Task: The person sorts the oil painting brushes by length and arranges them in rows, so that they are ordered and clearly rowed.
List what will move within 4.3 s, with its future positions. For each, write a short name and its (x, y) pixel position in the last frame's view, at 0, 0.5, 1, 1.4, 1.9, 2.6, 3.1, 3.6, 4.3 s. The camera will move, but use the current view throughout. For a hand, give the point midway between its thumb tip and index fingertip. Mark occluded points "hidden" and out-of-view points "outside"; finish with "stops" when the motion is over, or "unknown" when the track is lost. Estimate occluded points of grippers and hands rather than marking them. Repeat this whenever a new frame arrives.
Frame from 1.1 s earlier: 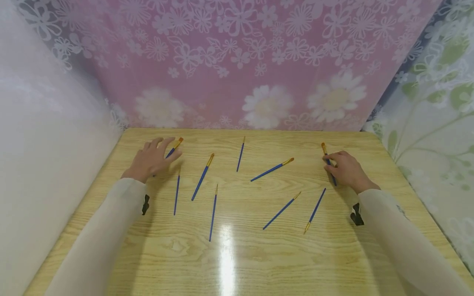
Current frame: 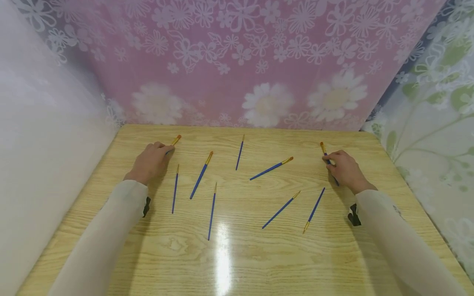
wide-tipped blue paintbrush: (167, 152) (168, 152) (166, 153) (174, 153) (184, 153) (203, 156) (214, 157) (222, 159) (225, 159)
left hand: (178, 154) (178, 154) (178, 149) (184, 148) (194, 148) (212, 151) (222, 152) (230, 153) (234, 154)

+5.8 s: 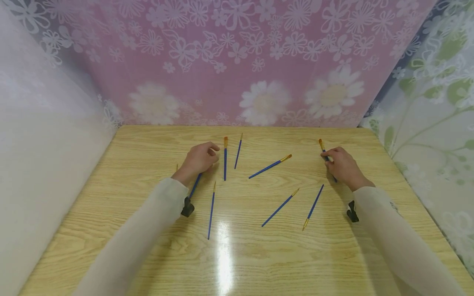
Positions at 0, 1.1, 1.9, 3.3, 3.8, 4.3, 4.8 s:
thin blue paintbrush: (212, 210) (212, 210) (214, 211) (217, 206) (223, 201) (224, 211) (227, 214)
left hand: (224, 154) (218, 181) (223, 203) (225, 204) (230, 200) (234, 202) (237, 206)

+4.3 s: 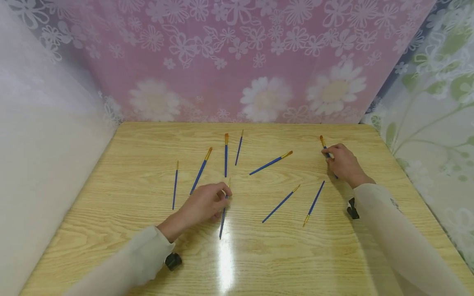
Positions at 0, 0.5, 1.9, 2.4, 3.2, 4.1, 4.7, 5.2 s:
left hand: (235, 199) (237, 203) (235, 204) (236, 205) (236, 195) (245, 174) (241, 155) (242, 147)

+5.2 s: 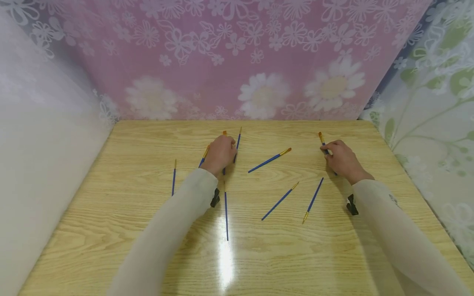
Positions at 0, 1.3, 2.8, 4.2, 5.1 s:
thin blue paintbrush: (238, 146) (242, 146) (250, 145) (221, 175) (215, 205)
left hand: (240, 145) (248, 143) (256, 143) (229, 167) (225, 198)

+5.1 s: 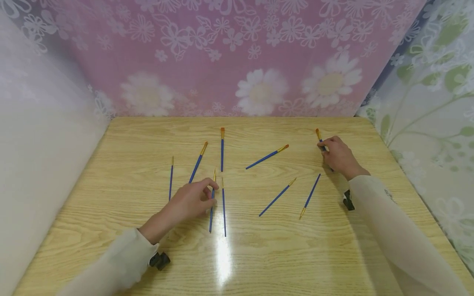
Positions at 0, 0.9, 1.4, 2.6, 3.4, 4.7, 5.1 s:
wide-tipped blue paintbrush: (197, 165) (197, 165) (197, 165) (196, 165) (199, 163) (210, 149) (212, 149)
left hand: (222, 195) (221, 202) (215, 189) (205, 161) (206, 162) (219, 147) (220, 148)

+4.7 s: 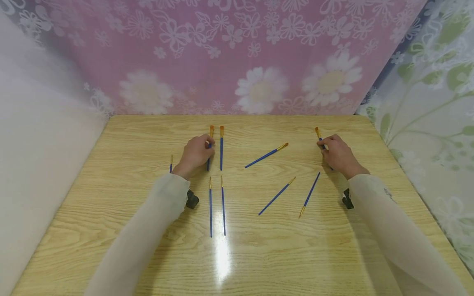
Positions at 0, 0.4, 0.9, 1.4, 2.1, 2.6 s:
left hand: (219, 146) (219, 147) (220, 149) (217, 148) (228, 150) (247, 151)

